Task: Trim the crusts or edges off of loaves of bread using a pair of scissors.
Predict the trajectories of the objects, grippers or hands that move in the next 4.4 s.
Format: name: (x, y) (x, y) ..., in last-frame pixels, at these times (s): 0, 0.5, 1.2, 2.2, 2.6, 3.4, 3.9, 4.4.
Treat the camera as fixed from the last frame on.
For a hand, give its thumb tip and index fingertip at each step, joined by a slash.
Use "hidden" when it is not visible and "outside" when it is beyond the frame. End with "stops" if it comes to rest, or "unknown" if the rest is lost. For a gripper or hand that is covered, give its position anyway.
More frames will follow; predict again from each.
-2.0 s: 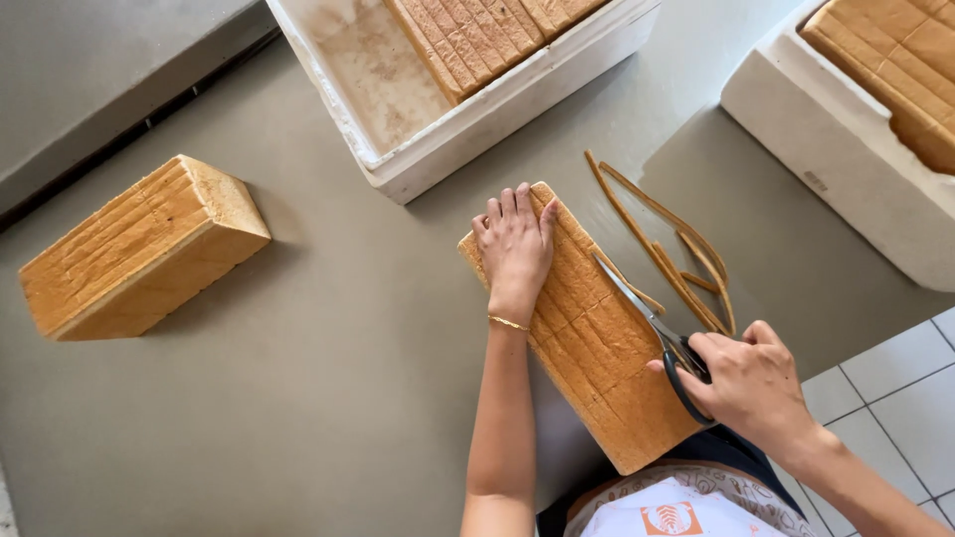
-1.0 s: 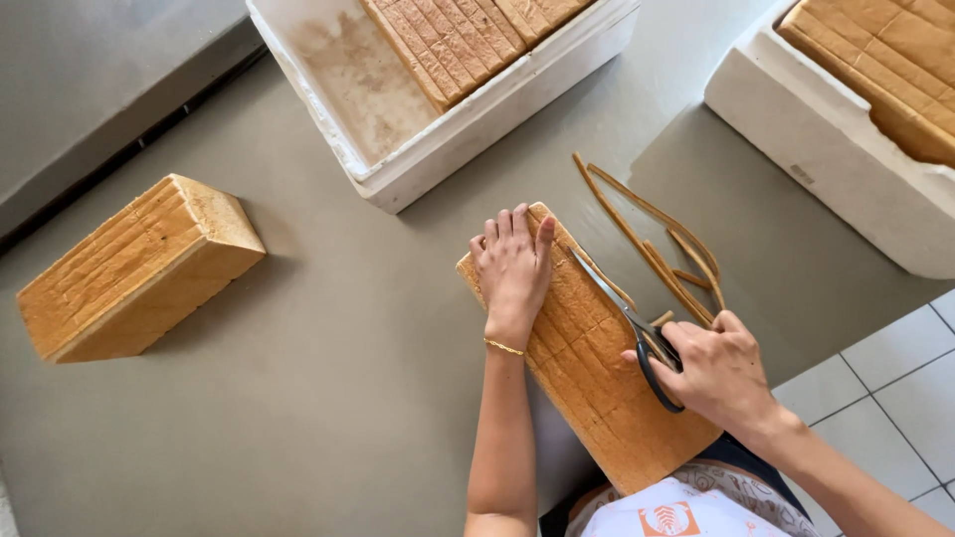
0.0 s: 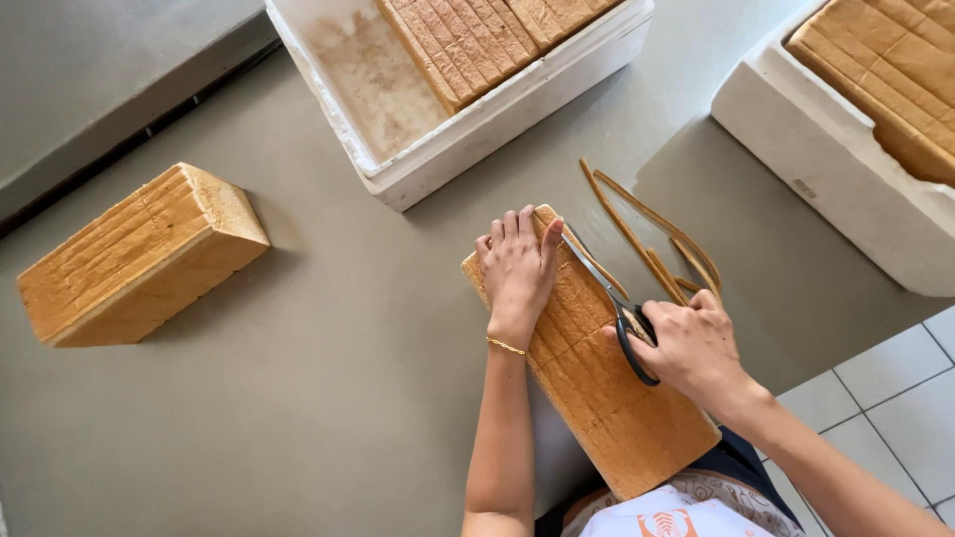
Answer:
black-handled scissors: (616, 304) (590, 304) (581, 288) (538, 203) (596, 267) (850, 361) (885, 318) (885, 318)
loaf of bread: (589, 352) (582, 354) (593, 354) (586, 349) (598, 361) (566, 485) (554, 489) (421, 421)
left hand: (566, 225)/(538, 214) (566, 226)/(536, 216) (564, 224)/(535, 215) (557, 226)/(535, 217) (557, 235)/(534, 224) (425, 482)/(392, 477) outside outside
right hand: (618, 338)/(653, 332) (609, 333)/(643, 332) (603, 313)/(636, 309) (590, 289)/(622, 284) (614, 290)/(650, 295) (806, 286)/(837, 283) (680, 346)/(661, 308) (497, 378)/(498, 328)

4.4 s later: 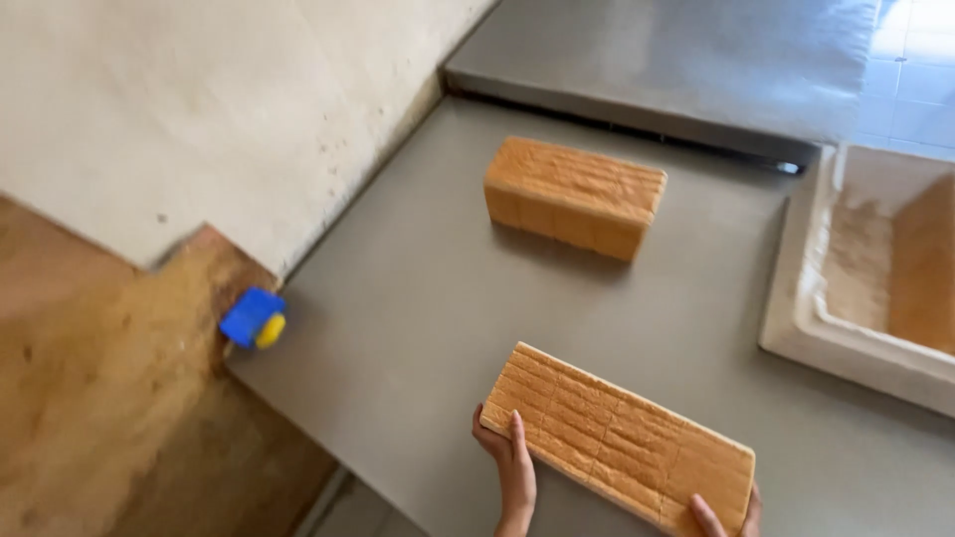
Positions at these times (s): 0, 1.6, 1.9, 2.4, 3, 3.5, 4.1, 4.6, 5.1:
loaf of bread: (618, 440) (574, 178) stops
loaf of bread: (925, 268) (925, 268) (925, 268) (925, 268) (925, 268) (925, 268) (895, 429) (883, 407) (895, 436)
white foam box: (873, 280) (873, 280) (873, 280) outside (923, 415) (940, 433) (913, 443) (850, 416) (870, 458)
left hand: (515, 418)/(483, 408) (670, 426)/(681, 407) (835, 428)/(892, 372) (895, 382)/(886, 348) (868, 522)/(799, 474) (872, 373)/(865, 342) (898, 284)/(884, 266) (863, 270)/(819, 254) (744, 346)/(696, 323)
right hand: (686, 486)/(722, 459) outside/(802, 531) outside outside outside outside outside outside outside

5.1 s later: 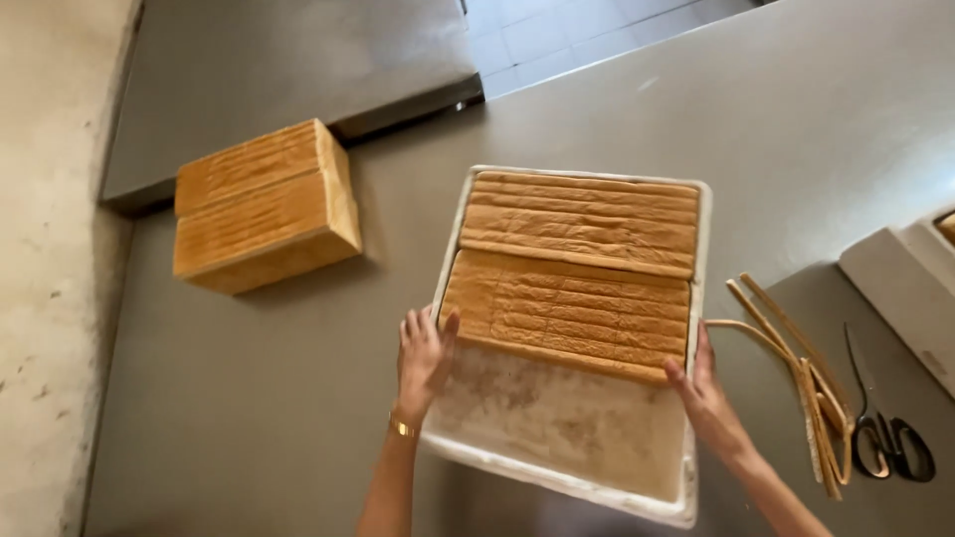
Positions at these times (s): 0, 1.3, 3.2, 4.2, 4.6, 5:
loaf of bread: (567, 315) (523, 335) outside (552, 403) (596, 496) (601, 515)
white foam box: (567, 340) (484, 256) stops
bunch of bread crust strips: (803, 380) (803, 380) (803, 380) (803, 380) (803, 380) (817, 417)
left hand: (455, 316)/(435, 309) (460, 399)/(422, 380) (529, 532)/(521, 489) (437, 416)/(464, 410) unknown
right hand: (672, 364)/(696, 318) (626, 328)/(638, 300) outside (632, 364)/(641, 322) (655, 343)/(633, 337) (800, 409)/(836, 373)

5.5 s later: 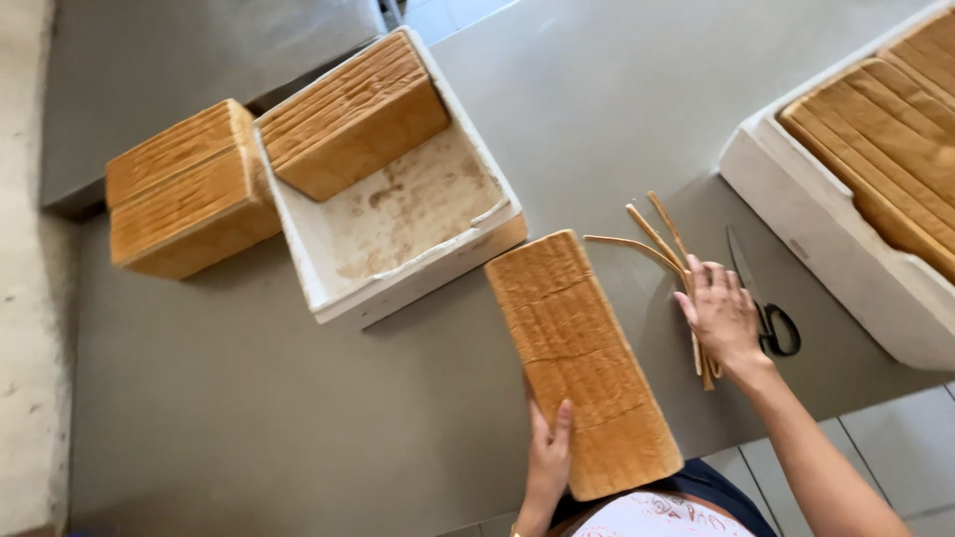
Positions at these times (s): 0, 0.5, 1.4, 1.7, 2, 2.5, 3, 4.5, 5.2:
black-handled scissors: (761, 306) (761, 306) (761, 306) (761, 306) (752, 304) (751, 300) (740, 311) (776, 332) (776, 332)
loaf of bread: (582, 365) (592, 361) (609, 360) (616, 367) (604, 365) (620, 367) stops
white foam box: (388, 182) (384, 202) (371, 179) stops
bunch of bread crust strips: (688, 288) (697, 292) (697, 292) (697, 292) (697, 292) (697, 292) (697, 292) (726, 277) (691, 280)
left hand: (564, 409)/(535, 381) (428, 301)/(387, 261) (512, 277)/(483, 248) (544, 269)/(529, 248) (529, 268)/(517, 253) (531, 285)/(516, 270) stops
right hand: (684, 291)/(696, 257) (618, 429)/(626, 349) (635, 416)/(674, 338) (715, 360)/(718, 321) (760, 345)/(765, 317) (756, 329)/(773, 312) (737, 331)/(743, 333) (727, 269)/(729, 259) (674, 250)/(681, 243)

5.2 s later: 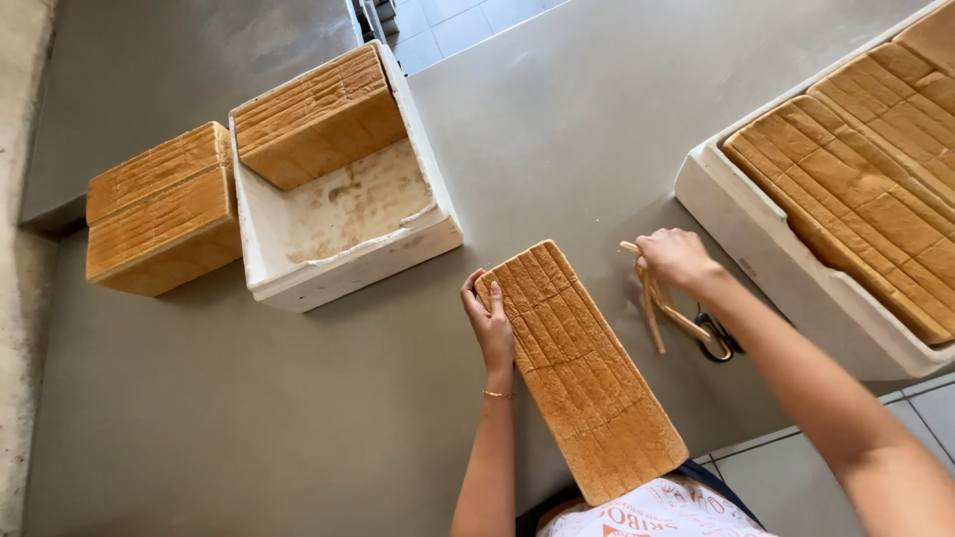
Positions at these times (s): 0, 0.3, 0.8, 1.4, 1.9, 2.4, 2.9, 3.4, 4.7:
black-handled scissors: (712, 331) (712, 331) (711, 310) (725, 297) (725, 297) (727, 300) (735, 309) (733, 455) (716, 445)
loaf of bread: (580, 371) (582, 371) (579, 369) (584, 370) (590, 369) (594, 366) (593, 362) (596, 335) (586, 329)
bunch of bread crust strips: (660, 295) (644, 286) (646, 285) (634, 268) (638, 271) (646, 277) stops
left hand: (498, 285)/(485, 273) (499, 285)/(486, 273) (491, 287)/(480, 269) (523, 348)/(492, 323) (525, 344)/(495, 319) (538, 335)/(496, 311) (536, 332)/(496, 308) (540, 311)/(505, 288) (538, 207)/(529, 236)
right hand: (642, 264)/(649, 258) (631, 262)/(632, 245) (724, 348)/(739, 329) (603, 304)/(639, 243) (636, 294)/(651, 252) (753, 343)/(767, 324) (746, 341)/(756, 335) (731, 479)/(737, 483) (716, 501)/(757, 503)

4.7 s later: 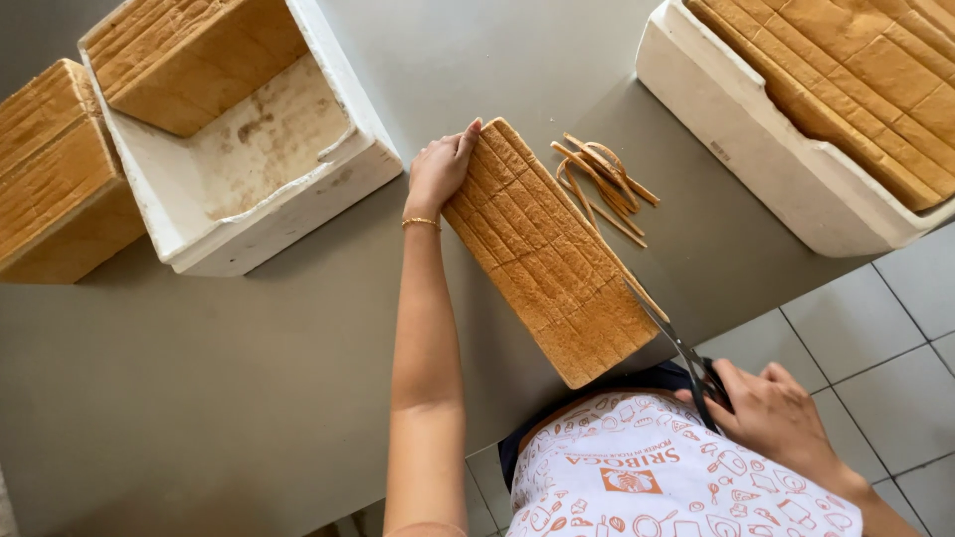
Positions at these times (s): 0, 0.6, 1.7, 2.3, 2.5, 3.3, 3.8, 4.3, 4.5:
black-handled scissors: (685, 352) (672, 340) (650, 318) (636, 295) (626, 284) (605, 266) (606, 259) (593, 249) (593, 251)
loaf of bread: (546, 254) (545, 254) (550, 257) (548, 256) (547, 257) (547, 259) (552, 262) (555, 268) (558, 270)
left hand: (475, 123)/(472, 160) (475, 125)/(473, 149) (475, 130)/(476, 143) (473, 132)/(477, 135) (473, 132)/(476, 132) (474, 134)/(478, 139) (476, 132)/(480, 148) (480, 144)/(485, 158) (482, 143)/(487, 160)
right hand: (687, 404)/(725, 398) (670, 387)/(716, 379) (644, 353)/(694, 350) (630, 337)/(688, 334) (621, 324)/(679, 324) (599, 302)/(657, 307) (598, 292)/(653, 298) (588, 292)/(640, 285) (593, 282)/(645, 288)

